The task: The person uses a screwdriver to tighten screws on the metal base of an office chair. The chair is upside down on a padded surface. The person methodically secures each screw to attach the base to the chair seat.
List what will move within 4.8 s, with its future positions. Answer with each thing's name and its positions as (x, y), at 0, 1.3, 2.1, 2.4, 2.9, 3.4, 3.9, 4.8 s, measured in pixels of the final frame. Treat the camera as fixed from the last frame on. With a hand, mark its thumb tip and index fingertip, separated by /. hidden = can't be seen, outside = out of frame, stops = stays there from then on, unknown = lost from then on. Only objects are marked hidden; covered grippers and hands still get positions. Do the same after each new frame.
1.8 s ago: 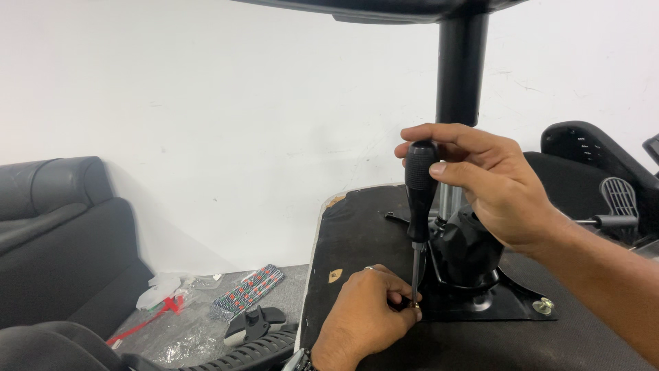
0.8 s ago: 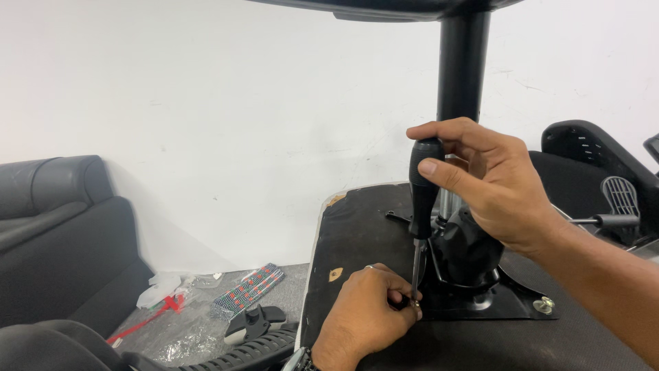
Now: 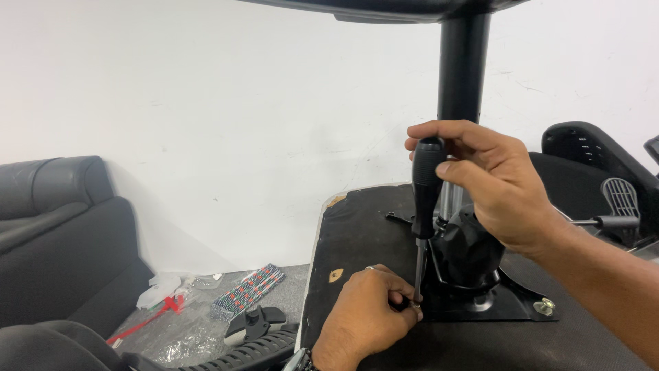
right hand: (435, 172)/(415, 142) (415, 179)/(411, 141) (429, 175)/(414, 135) (425, 174)/(414, 143) (435, 165)/(415, 137) (437, 163)/(413, 132) (429, 169)/(413, 141) (427, 168)/(411, 140)

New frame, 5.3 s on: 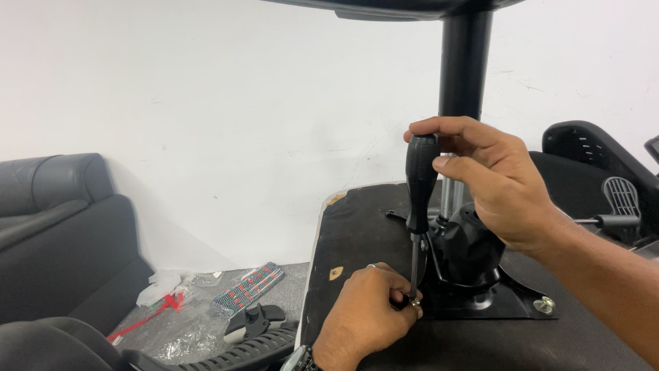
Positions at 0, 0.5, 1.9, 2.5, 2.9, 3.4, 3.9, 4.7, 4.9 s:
right hand: (434, 162)/(413, 136) (429, 165)/(419, 134) (427, 172)/(416, 140) (426, 176)/(416, 141) (423, 173)/(417, 142) (430, 165)/(418, 139) (438, 157)/(416, 135) (433, 162)/(416, 137) (429, 168)/(421, 137)

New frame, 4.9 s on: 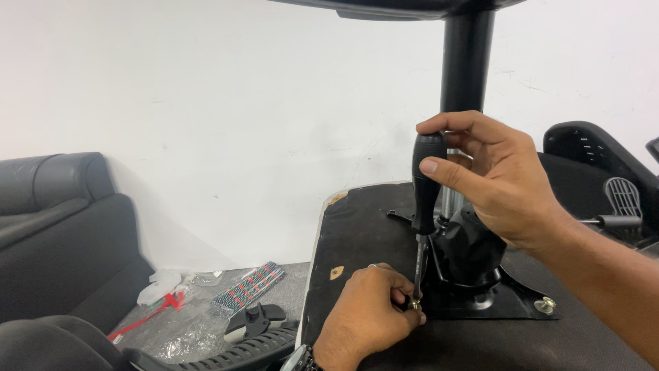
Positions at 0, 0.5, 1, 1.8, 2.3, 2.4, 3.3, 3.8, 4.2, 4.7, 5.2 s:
right hand: (430, 168)/(422, 137) (438, 162)/(425, 131) (431, 168)/(417, 141) (429, 168)/(418, 141) (430, 167)/(421, 137) (431, 162)/(420, 134) (432, 161)/(417, 131) (435, 163)/(420, 131) (424, 175)/(418, 139) (417, 179)/(413, 140) (419, 174)/(407, 137)

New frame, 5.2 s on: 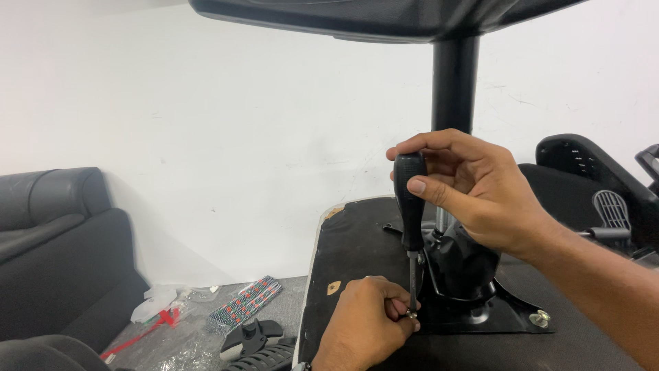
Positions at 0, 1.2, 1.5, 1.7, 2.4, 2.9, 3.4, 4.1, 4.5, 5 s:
right hand: (412, 188)/(400, 152) (423, 181)/(412, 154) (422, 182)/(412, 155) (431, 177)/(414, 150) (420, 187)/(407, 158) (424, 183)/(407, 158) (427, 181)/(408, 152) (430, 178)/(410, 153) (430, 181)/(411, 151) (423, 185)/(409, 154)

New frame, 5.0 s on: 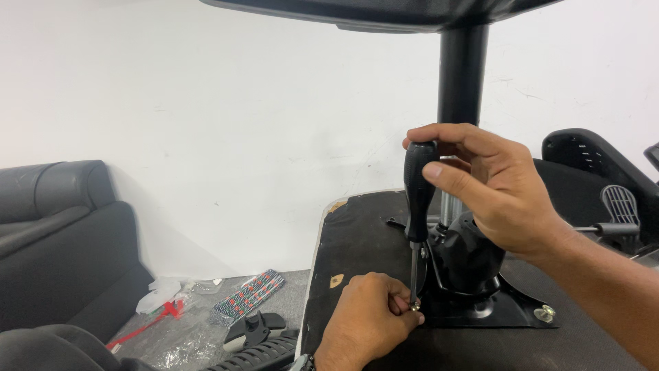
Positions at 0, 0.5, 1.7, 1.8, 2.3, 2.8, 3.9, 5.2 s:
right hand: (429, 177)/(414, 145) (426, 178)/(418, 142) (437, 167)/(416, 137) (443, 161)/(417, 133) (432, 168)/(412, 138) (427, 175)/(416, 140) stops

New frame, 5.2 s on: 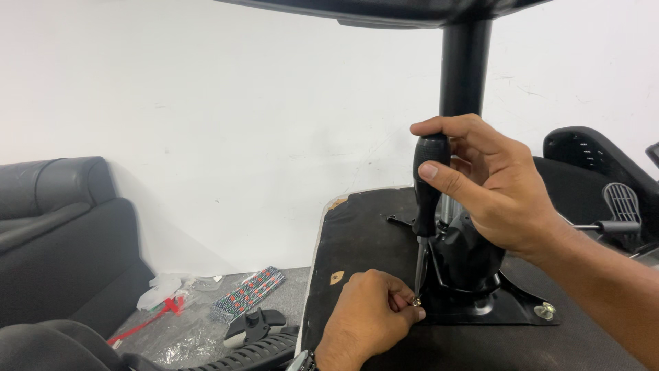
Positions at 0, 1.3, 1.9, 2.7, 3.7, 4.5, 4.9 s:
black-handled screwdriver: (427, 207) (441, 199) (431, 256) stops
brass-coloured screw with washer: (416, 302) (414, 302) (413, 302) (414, 317) (412, 302) (406, 318) (397, 319)
left hand: (419, 317)/(411, 311) (420, 319)/(408, 310) (424, 318)/(405, 310) (413, 307)/(414, 296) (405, 313)/(422, 295) (413, 328)/(411, 319) (407, 324)/(402, 319)
right hand: (427, 173)/(414, 138) (445, 185)/(479, 135) (426, 279)/(442, 254) (442, 255)/(475, 223) (439, 253)/(470, 223) stops

